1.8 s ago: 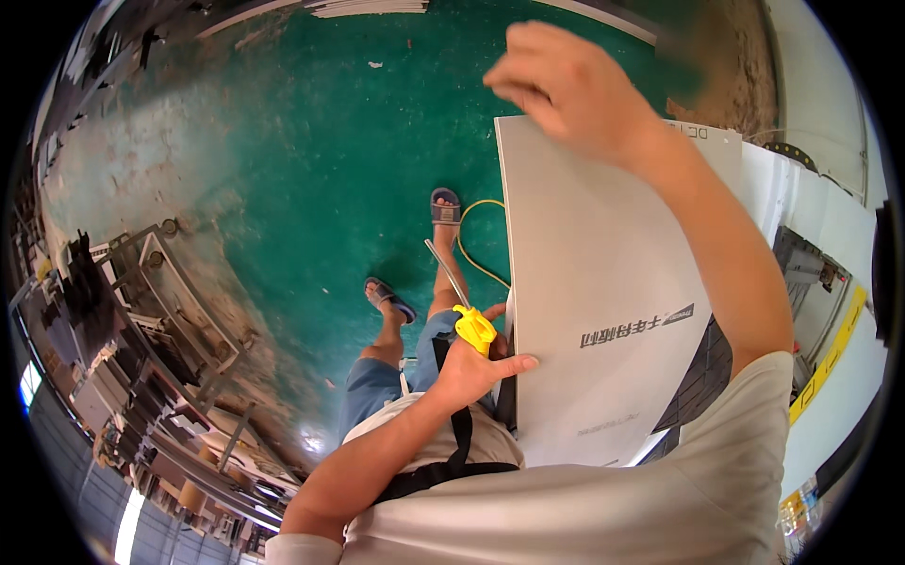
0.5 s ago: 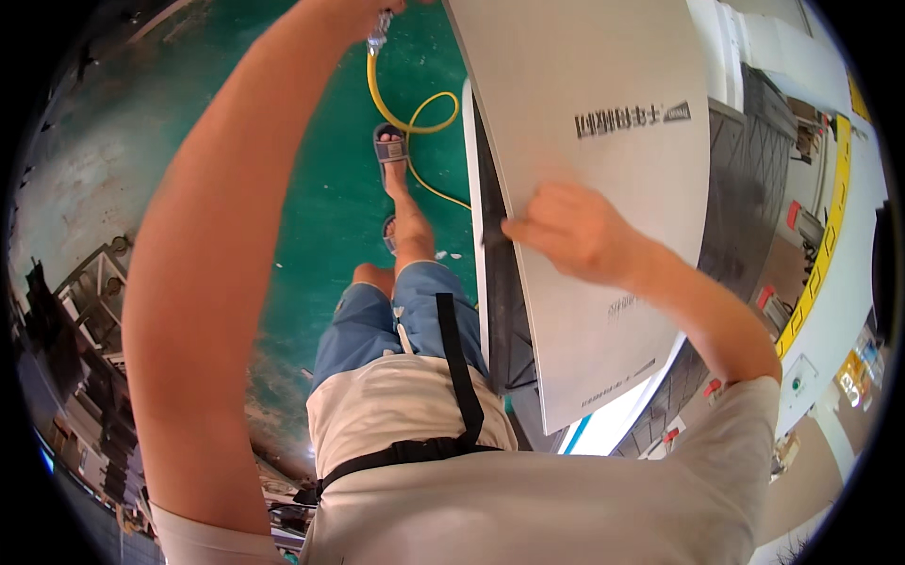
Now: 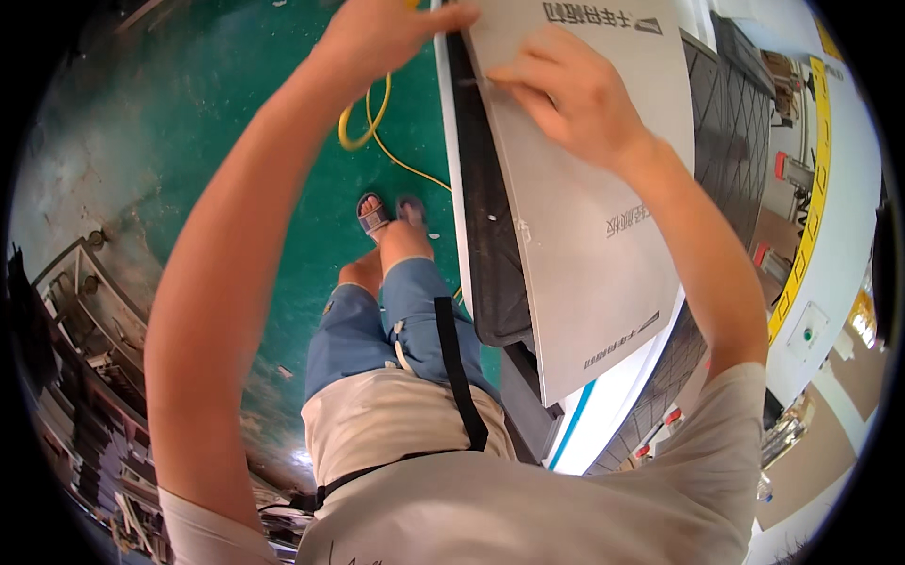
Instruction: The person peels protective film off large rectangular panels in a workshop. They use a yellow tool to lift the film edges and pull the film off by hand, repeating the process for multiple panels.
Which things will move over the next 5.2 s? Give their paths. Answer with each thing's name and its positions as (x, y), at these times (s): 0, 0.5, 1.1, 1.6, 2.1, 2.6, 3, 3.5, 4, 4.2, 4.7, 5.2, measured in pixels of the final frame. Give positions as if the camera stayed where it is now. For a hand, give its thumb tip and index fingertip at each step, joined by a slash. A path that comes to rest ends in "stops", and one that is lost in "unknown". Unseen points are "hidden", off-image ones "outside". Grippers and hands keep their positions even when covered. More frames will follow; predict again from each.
long beige panel with groove: (587, 141) (587, 141) (587, 141) (587, 141) (587, 141) (538, 104) (511, 116) (527, 126) (605, 154) (653, 149) (532, 182) (547, 160)
yellow air blow gun with hose: (410, 4) (406, 167) (378, 195) (315, 396) (438, 444) outside hidden outside hidden hidden outside outside
small metal scraper blade: (474, 81) (512, 302) (542, 418) (555, 397) (568, 373) (584, 342) (558, 369) (519, 382) (568, 366) (585, 360) (624, 344) hidden
left hand: outside (508, 118)/(460, 108) (420, 156)/(384, 168) (314, 411)/(302, 386) (438, 459)/(405, 447) (393, 14)/(270, 22) unknown
right hand: (522, 106)/(509, 95) (546, 301)/(544, 302) (559, 418)/(555, 415) (545, 401)/(544, 401) (563, 382)/(562, 376) (575, 349)/(576, 344) (571, 366)/(568, 364) (537, 386)/(531, 381) (630, 510)/(627, 497) (671, 437)/(675, 428) (641, 347)/(634, 343) (639, 333)/(634, 334)

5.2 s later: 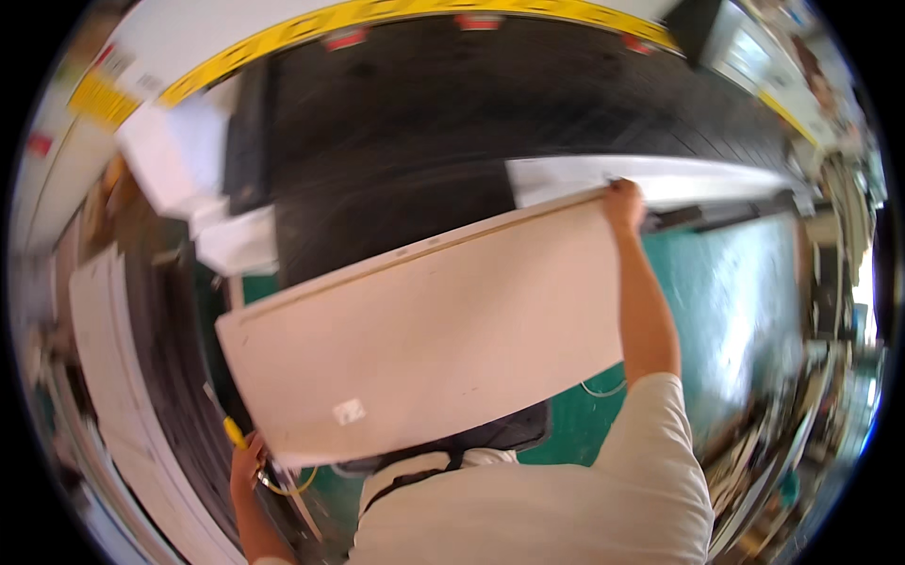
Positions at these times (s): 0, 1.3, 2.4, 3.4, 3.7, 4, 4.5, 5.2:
long beige panel with groove: (438, 332) (489, 316) stops
yellow air blow gun with hose: (233, 431) (301, 512) (441, 530) (495, 511) (542, 488) (560, 468) (571, 415) (559, 387)
small metal scraper blade: hidden hidden hidden (470, 425) (598, 375) (600, 304) (588, 181) hidden
left hand: (259, 433)/(264, 435) (311, 509)/(317, 509) (451, 522)/(457, 520) (507, 501)/(508, 497) (554, 478)/(555, 476) (574, 459)/(573, 458) (585, 396)/(575, 394) (577, 367)/(576, 373)
right hand: (611, 188)/(612, 188) (232, 300)/(233, 297) (328, 486)/(330, 484) (475, 409)/(471, 420) (614, 355)/(602, 369) (676, 316)/(669, 322) (601, 183)/(595, 180) (604, 197)/(603, 199)

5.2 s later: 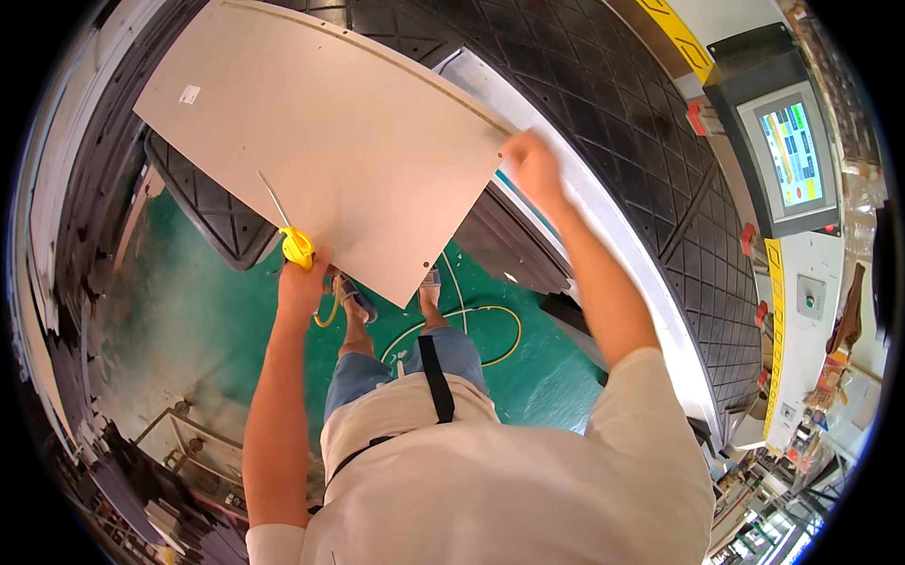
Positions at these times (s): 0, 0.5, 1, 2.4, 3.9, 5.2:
long beige panel with groove: (328, 130) (328, 130) (328, 130) (328, 130) (322, 121) (226, 114)
yellow air blow gun with hose: (297, 247) (292, 242) (275, 283) (148, 146) (197, 297) (223, 402)
small metal scraper blade: hidden hidden (409, 312) (740, 21) hidden hidden
left hand: (327, 249)/(327, 264) (325, 248)/(322, 263) (269, 294)/(259, 283) (159, 160)/(152, 179) (168, 119)/(182, 100) (90, 166)/(108, 146)
right hand: (515, 152)/(511, 152) (505, 152)/(503, 152) (420, 327)/(422, 322) (763, 35)/(765, 36) (196, 320)/(204, 314) (214, 419)/(216, 396)

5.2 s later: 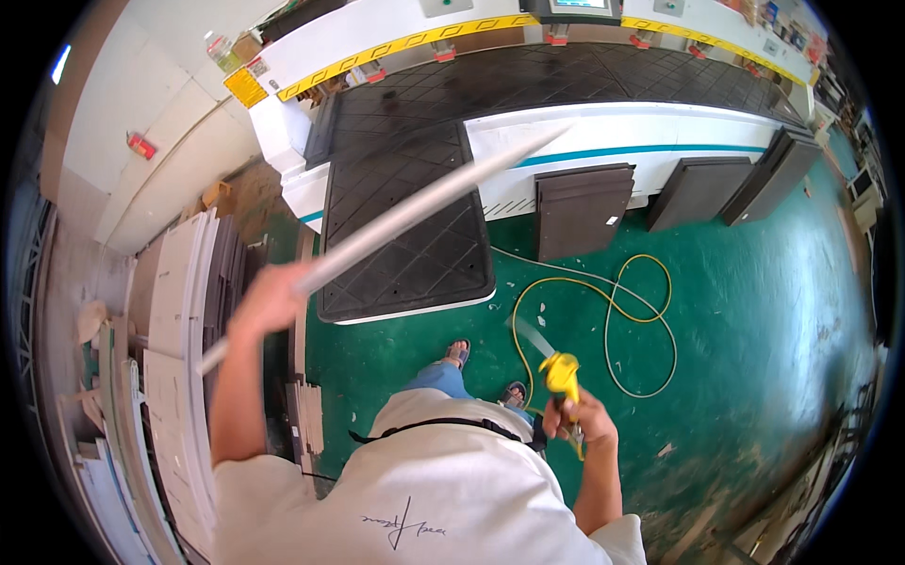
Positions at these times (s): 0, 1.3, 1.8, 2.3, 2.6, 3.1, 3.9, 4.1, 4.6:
long beige panel with groove: (389, 229) (340, 265) (407, 318) (418, 313) (410, 313) (436, 311) (768, 324) (785, 338) (823, 312)
yellow air blow gun with hose: (561, 376) (575, 335) (641, 335) (644, 312) (642, 315) (612, 258) (806, 442) (817, 451) hidden
left hand: (303, 296)/(322, 262) (301, 278)/(306, 259) (386, 389)/(400, 356) (373, 385)/(366, 346) (294, 406)/(276, 375) (272, 331)/(279, 340) (665, 115)/(670, 133) (698, 155)/(687, 158) (755, 183)/(745, 190)
right hand: (568, 397)/(551, 389) (559, 346)/(549, 340) (637, 315)/(620, 317) (628, 305)/(620, 313) (629, 307)/(623, 316) (604, 269)/(599, 280) (813, 414)/(813, 409) (824, 419)/(826, 412) unknown

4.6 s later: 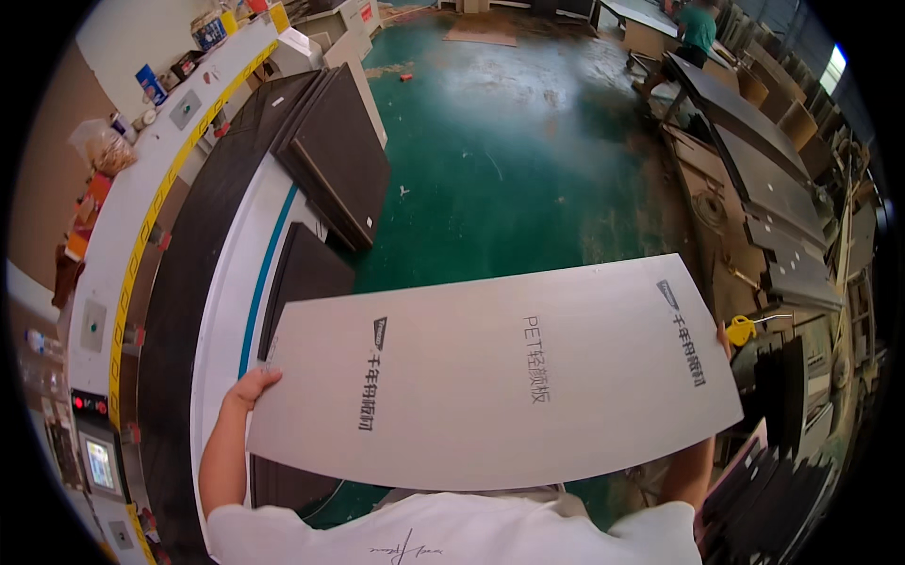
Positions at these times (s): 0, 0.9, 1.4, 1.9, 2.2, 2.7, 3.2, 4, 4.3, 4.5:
long beige panel with groove: (495, 374) (494, 55) (443, 64) (392, 52) (376, 56) (366, 63) (362, 65) (351, 72) stops
yellow air blow gun with hose: (740, 331) (572, 160) hidden hidden hidden hidden hidden (381, 72) (379, 120) (349, 150)
left hand: (277, 374)/(288, 372) outside (457, 49)/(458, 45) (403, 40)/(401, 38) (387, 45)/(384, 45) (372, 57)/(368, 58) (367, 62)/(358, 65) (398, 88)/(395, 94) (438, 133)/(436, 144) (432, 151)/(431, 164)
right hand: (708, 332)/(692, 319) (567, 156)/(558, 160) (480, 92)/(470, 98) (418, 68)/(410, 74) (398, 67)/(391, 74) (380, 75)/(373, 82) (368, 79)/(362, 86) (373, 78)/(375, 85) (390, 121)/(394, 126) (364, 137)/(365, 151)

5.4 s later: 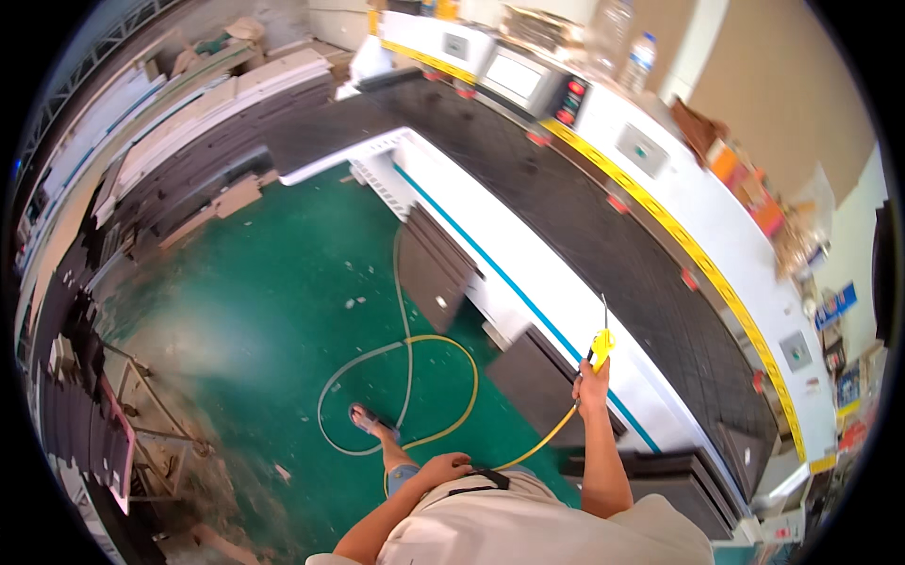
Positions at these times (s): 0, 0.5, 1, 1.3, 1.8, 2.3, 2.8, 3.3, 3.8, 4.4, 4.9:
yellow air blow gun with hose: (601, 347) (368, 214) (222, 209) (198, 180) (202, 136) (236, 101) (236, 128) (256, 127) (245, 166) (294, 223) (227, 183)
shorter beige panel with printed film: hidden (215, 99) (215, 99) (215, 99) (215, 99) (215, 99) (216, 99) (225, 110) (235, 116) (276, 127) (292, 119)
left hand: (469, 468)/(466, 460) (254, 293)/(261, 301) (170, 223)/(175, 229) (177, 230)/(180, 234) (195, 200)/(197, 203) (191, 164)/(193, 167) (205, 131)/(207, 136) (217, 134)/(221, 137) (221, 130)/(227, 133) (261, 136)/(266, 143) (264, 133)/(263, 142)
right hand: (584, 362)/(597, 350) (359, 234)/(371, 222) (223, 215)/(222, 215) (201, 183)/(199, 187) (203, 136)/(203, 141) (236, 103)/(238, 105) (232, 131)/(233, 132) (251, 127)/(254, 133) (248, 160)/(244, 171) (289, 222)/(287, 229) (221, 182)/(234, 186)

